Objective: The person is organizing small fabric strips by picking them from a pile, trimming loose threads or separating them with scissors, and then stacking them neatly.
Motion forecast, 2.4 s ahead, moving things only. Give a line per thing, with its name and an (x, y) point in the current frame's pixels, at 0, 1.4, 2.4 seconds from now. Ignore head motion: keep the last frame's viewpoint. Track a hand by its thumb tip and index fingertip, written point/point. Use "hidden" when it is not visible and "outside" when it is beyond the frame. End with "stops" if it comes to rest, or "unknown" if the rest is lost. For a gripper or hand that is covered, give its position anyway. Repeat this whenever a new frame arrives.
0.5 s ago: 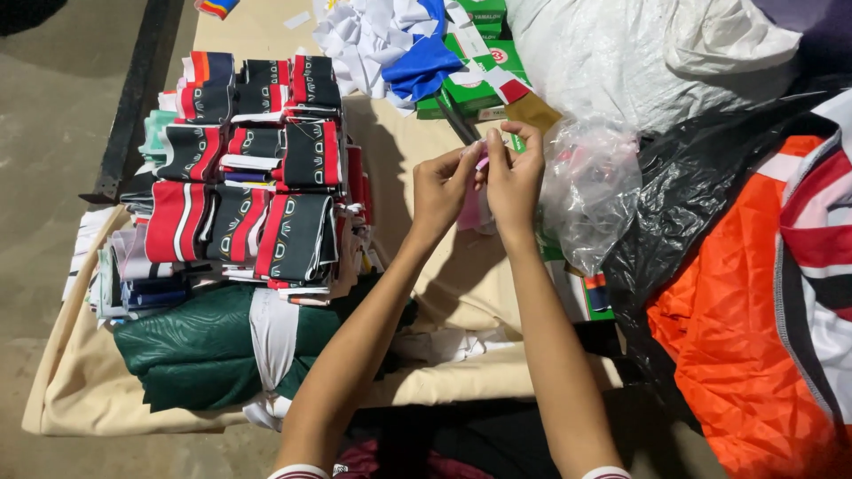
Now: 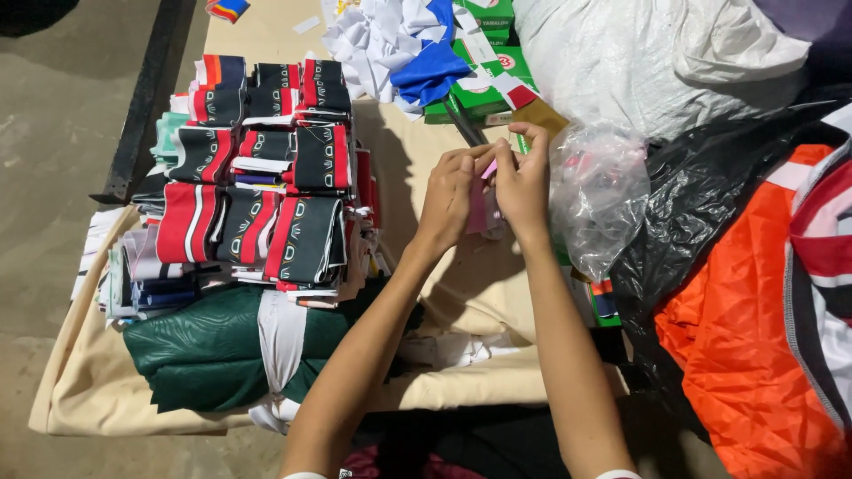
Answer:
left hand: (468, 158)/(502, 146) (452, 149)/(481, 128) (474, 174)/(475, 157)
right hand: (504, 139)/(511, 127) (513, 172)/(513, 161) (489, 142)/(485, 119)

